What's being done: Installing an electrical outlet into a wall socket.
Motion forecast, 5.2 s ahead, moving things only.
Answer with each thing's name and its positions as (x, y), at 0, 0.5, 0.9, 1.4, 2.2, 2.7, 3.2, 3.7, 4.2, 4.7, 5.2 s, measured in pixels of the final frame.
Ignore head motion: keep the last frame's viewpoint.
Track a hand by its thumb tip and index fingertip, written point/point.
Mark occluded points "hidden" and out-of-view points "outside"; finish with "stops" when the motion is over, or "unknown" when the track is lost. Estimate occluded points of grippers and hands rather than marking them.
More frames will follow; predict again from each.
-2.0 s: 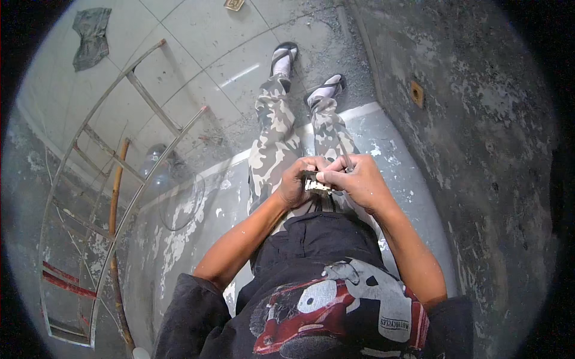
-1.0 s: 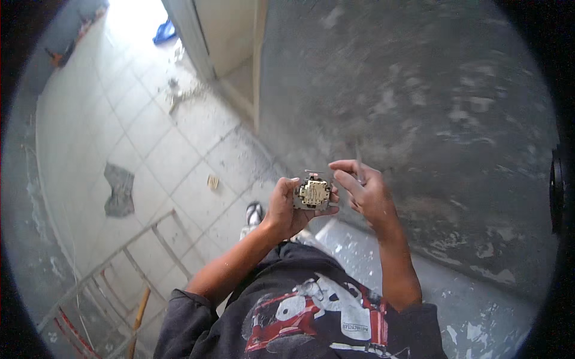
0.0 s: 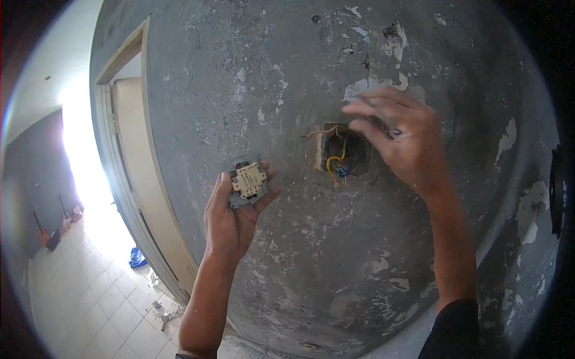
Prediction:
cream and black electrical outlet module: (249, 181) (253, 158) (274, 141) (276, 141) (280, 133) (285, 132) (289, 139) (291, 142) (284, 146) (278, 146) (288, 147)
clear tester screwdriver: (377, 114) (322, 148) (298, 140) (301, 136) (296, 138) (280, 130) (283, 137) (291, 144) (292, 148) (291, 145) (287, 143)
left hand: (222, 174)/(249, 163) (225, 149)/(254, 143) (256, 131)/(265, 131) (268, 136)/(268, 129) (275, 141)/(269, 125) (286, 145)/(273, 132) (287, 148)/(267, 119) (295, 154)/(266, 110) (291, 164)/(280, 119) (287, 166)/(268, 116) (296, 165)/(279, 115)
right hand: (360, 117)/(355, 107) (330, 133)/(322, 126) (326, 125)/(315, 121) (336, 118)/(327, 116) (331, 125)/(325, 120) (319, 120)/(316, 117) (318, 126)/(309, 113) (319, 124)/(315, 119) stops

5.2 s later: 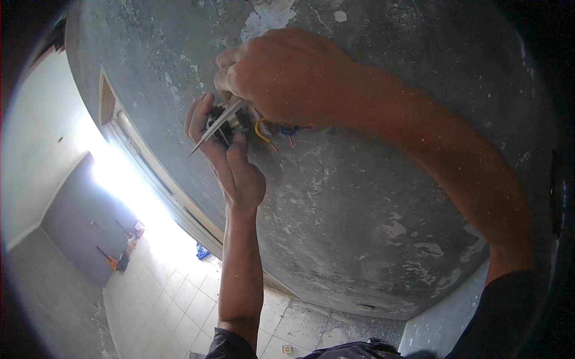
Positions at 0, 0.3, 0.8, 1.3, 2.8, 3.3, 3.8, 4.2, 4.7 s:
cream and black electrical outlet module: (226, 123) (220, 119) (222, 119) (220, 120) (226, 123) (227, 117) (224, 113) (231, 114) (224, 108)
clear tester screwdriver: (220, 121) (220, 121) (214, 117) (228, 130) (258, 113) (243, 129) (239, 132) (253, 137) (243, 126)
left hand: (242, 138)/(206, 97) (234, 133)/(200, 91) (224, 132)/(200, 92) (222, 126)/(204, 93) (256, 136)/(186, 108) (226, 127)/(208, 96) (219, 127)/(212, 107) (226, 128)/(222, 110) (216, 120)/(214, 106)
right hand: (246, 89)/(243, 84) (252, 86)/(236, 78) (252, 83)/(233, 80) (251, 88)/(241, 88) (263, 92)/(250, 88) (256, 92)/(246, 84) (254, 100)/(247, 90) (259, 104)/(252, 94) (259, 95)/(247, 85)

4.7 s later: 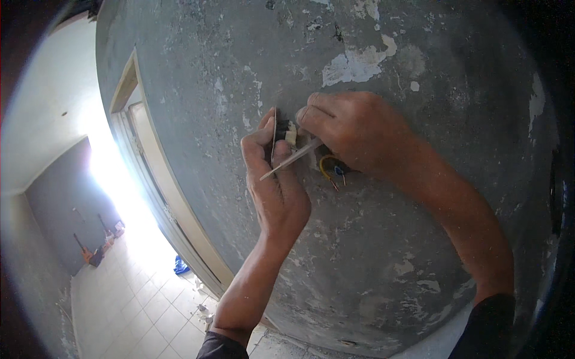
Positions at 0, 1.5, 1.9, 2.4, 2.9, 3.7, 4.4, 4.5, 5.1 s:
cream and black electrical outlet module: (284, 134) (282, 142) (283, 149) (278, 153) (275, 153) (271, 151) (266, 151) stops
clear tester screwdriver: (296, 155) (305, 160) (352, 108) (302, 168) (295, 153) (284, 153) (277, 155) stops
left hand: (276, 143)/(272, 128) (279, 149)/(274, 121) (282, 149)/(273, 118) (275, 140)/(264, 120) (271, 138)/(267, 121) (266, 134)/(265, 117) (264, 130)/(260, 117) (260, 131)/(257, 119) (266, 132)/(253, 122)
right hand: (318, 130)/(310, 117) (325, 127)/(306, 119) (336, 123)/(324, 101) (328, 160)/(322, 150) (330, 157)/(324, 155) (321, 153)/(315, 148) (311, 147)/(312, 142) stops

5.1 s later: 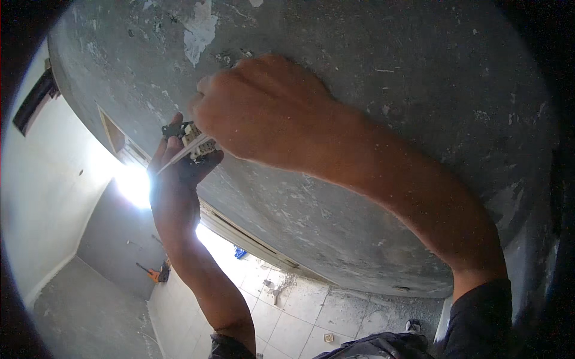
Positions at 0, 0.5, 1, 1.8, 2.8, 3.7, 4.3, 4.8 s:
clear tester screwdriver: (189, 149) (187, 152) (184, 153) (183, 153) (185, 154) (187, 156) (193, 155) (209, 149)
left hand: (175, 134)/(182, 123) (168, 135)/(180, 121) (168, 137)/(183, 123) (171, 139)/(183, 124) (168, 138)/(182, 123) (179, 146)/(185, 130) (172, 140)/(183, 129) (180, 140)/(184, 123)
right hand: (219, 127)/(222, 118) (219, 127)/(222, 118) (220, 125)/(222, 118) (218, 123)/(219, 112) (219, 128)/(221, 120) (219, 128)/(223, 120) (225, 127)/(226, 117) (237, 122)/(225, 105)

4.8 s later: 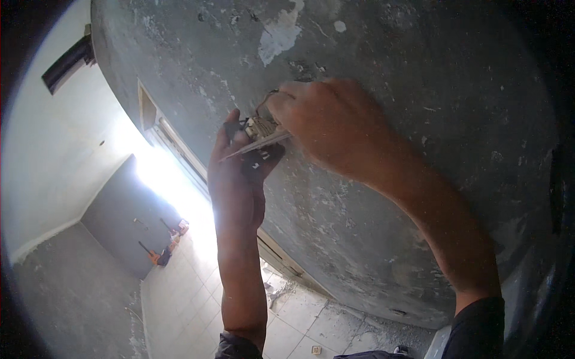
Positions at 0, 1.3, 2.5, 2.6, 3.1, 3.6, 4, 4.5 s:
clear tester screwdriver: (261, 144) (277, 136) (285, 131) (288, 129) (284, 124) (286, 122) (286, 135) (334, 74)
left hand: (237, 130)/(237, 115) (290, 155)/(244, 124) (290, 146)/(244, 120) (290, 149)/(243, 122) (292, 151)/(241, 123) (289, 145)/(240, 122) (298, 150)/(243, 122) (296, 151)/(242, 119)
right hand: (292, 125)/(284, 107) (296, 121)/(298, 111) (310, 122)/(297, 111) (311, 123)/(300, 113) (310, 120)/(298, 110) (310, 115)/(300, 107) (307, 122)/(298, 111) (324, 94)/(320, 85)

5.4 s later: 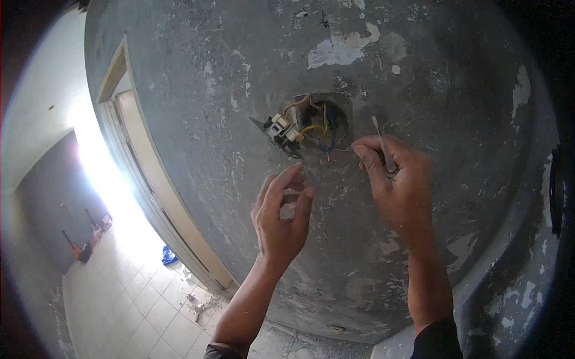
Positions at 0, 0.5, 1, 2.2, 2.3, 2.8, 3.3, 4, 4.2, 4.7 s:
clear tester screwdriver: (385, 148) (387, 154) (379, 165) (388, 173) (401, 173) (392, 145) (393, 145) (399, 159) (356, 166) hidden
blue wire: (326, 147) (326, 147) (326, 147) (326, 147) (326, 147) (326, 147) (326, 147) (326, 147) (326, 147) (339, 129)
left hand: (310, 189)/(299, 167) (299, 200)/(293, 185) (288, 223)/(289, 210) (287, 228)/(289, 216) (286, 229)/(290, 218) (283, 235)/(288, 225) (291, 234)/(295, 224) (314, 218)/(312, 194) (318, 220)/(315, 197) (311, 229)/(311, 210)
right hand: (361, 149)/(362, 152) (371, 167)/(370, 154) (405, 180)/(394, 160) (412, 177)/(420, 145) (422, 173)/(432, 141) (417, 144)/(435, 124) (417, 144)/(435, 127) (378, 147)/(375, 137) (330, 155)/(343, 147) (341, 145)/(355, 145)

